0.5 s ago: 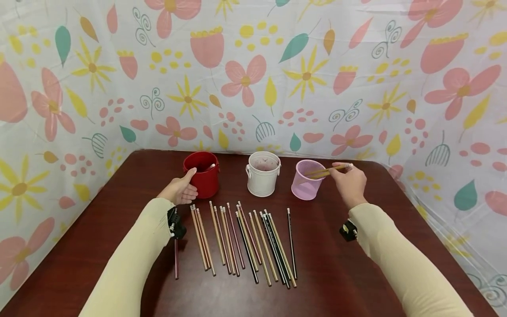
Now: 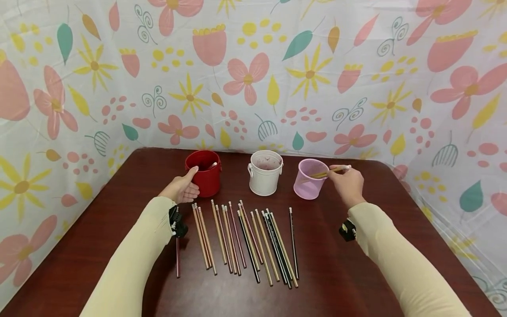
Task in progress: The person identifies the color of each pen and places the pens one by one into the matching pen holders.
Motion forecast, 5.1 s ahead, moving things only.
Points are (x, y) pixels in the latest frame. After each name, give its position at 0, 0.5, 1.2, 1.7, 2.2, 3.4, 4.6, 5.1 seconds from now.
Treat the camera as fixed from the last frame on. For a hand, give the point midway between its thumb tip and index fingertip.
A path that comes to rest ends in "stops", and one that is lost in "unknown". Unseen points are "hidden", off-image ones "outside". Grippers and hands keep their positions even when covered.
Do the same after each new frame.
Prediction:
black pencil: (294, 243) (294, 243) (294, 243) (294, 243) (294, 243) (293, 232) (289, 197) (287, 181)
right hand: (337, 171) (337, 175) (343, 175) (329, 191) (307, 223) (297, 225) (294, 194) (293, 178)

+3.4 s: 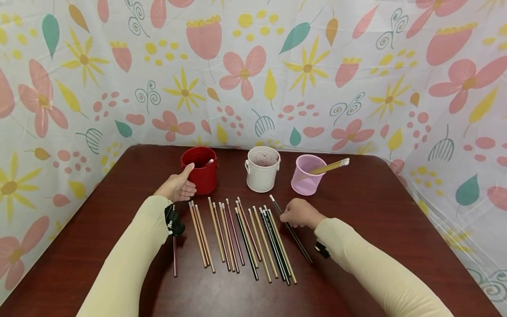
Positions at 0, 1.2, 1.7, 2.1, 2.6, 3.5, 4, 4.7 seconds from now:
black pencil: (292, 229) (287, 194) (285, 178) (284, 160) (286, 144) (280, 151) (275, 158) (272, 164)
right hand: (295, 222) (292, 191) (291, 175) (293, 159) (297, 143) (291, 149) (286, 159) (285, 164)

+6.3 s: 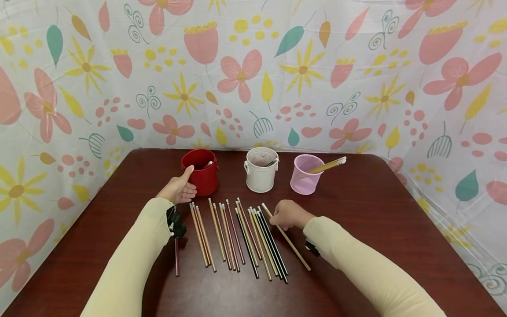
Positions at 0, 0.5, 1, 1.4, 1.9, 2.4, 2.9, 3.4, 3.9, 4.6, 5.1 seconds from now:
yellow pencil: (286, 237) (294, 217) (302, 192) (311, 172) (332, 147) (346, 147) (334, 164) (327, 166) stops
right hand: (286, 223) (290, 203) (305, 186) (326, 167) (350, 141) (369, 144) (351, 162) (340, 168) (334, 173) (289, 222) (281, 235)

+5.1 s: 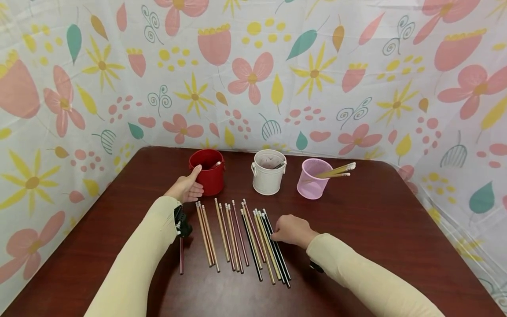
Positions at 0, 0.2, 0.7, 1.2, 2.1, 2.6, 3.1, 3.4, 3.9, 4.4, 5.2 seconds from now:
black pencil: (277, 244) (276, 244) (279, 248) (280, 247) (286, 191) (292, 163) (297, 161) (300, 162) (302, 161) (297, 161) (295, 142)
right hand: (286, 238) (285, 238) (282, 242) (283, 241) (288, 193) (294, 162) (299, 158) (303, 160) (306, 160) (301, 162) (301, 144)

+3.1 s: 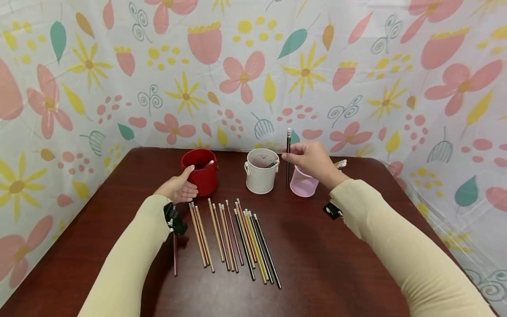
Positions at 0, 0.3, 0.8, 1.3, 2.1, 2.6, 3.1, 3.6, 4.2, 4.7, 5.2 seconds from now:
black pencil: (288, 159) (292, 160) (294, 159) (289, 159) (287, 141) (287, 145) (280, 159) (272, 164) stops
black pencil: (268, 251) (268, 251) (268, 251) (268, 251) (268, 251) (268, 251) (268, 251) (268, 251) (268, 251) (267, 249) (273, 233)
right hand: (291, 156) (295, 158) (297, 158) (293, 160) (292, 142) (292, 145) (285, 158) (284, 165) (278, 230) (271, 230) (275, 219)

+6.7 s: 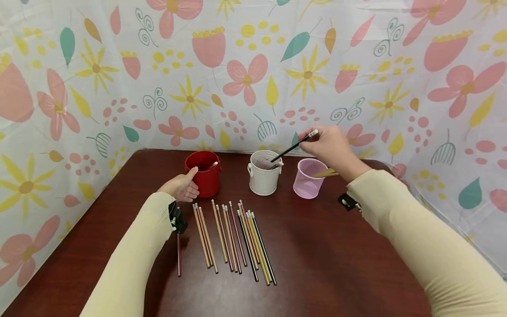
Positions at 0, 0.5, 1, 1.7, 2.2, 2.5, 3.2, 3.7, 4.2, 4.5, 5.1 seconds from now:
black pencil: (294, 146) (296, 141) (298, 155) (285, 160) (275, 164) (268, 165) stops
black pencil: (264, 248) (264, 248) (264, 248) (264, 248) (264, 248) (264, 248) (264, 248) (264, 248) (265, 248) (273, 246) (279, 231)
right hand: (309, 143) (310, 137) (310, 152) (294, 158) (285, 166) (278, 169) (266, 214) (270, 234) (270, 232) (272, 233) (279, 219)

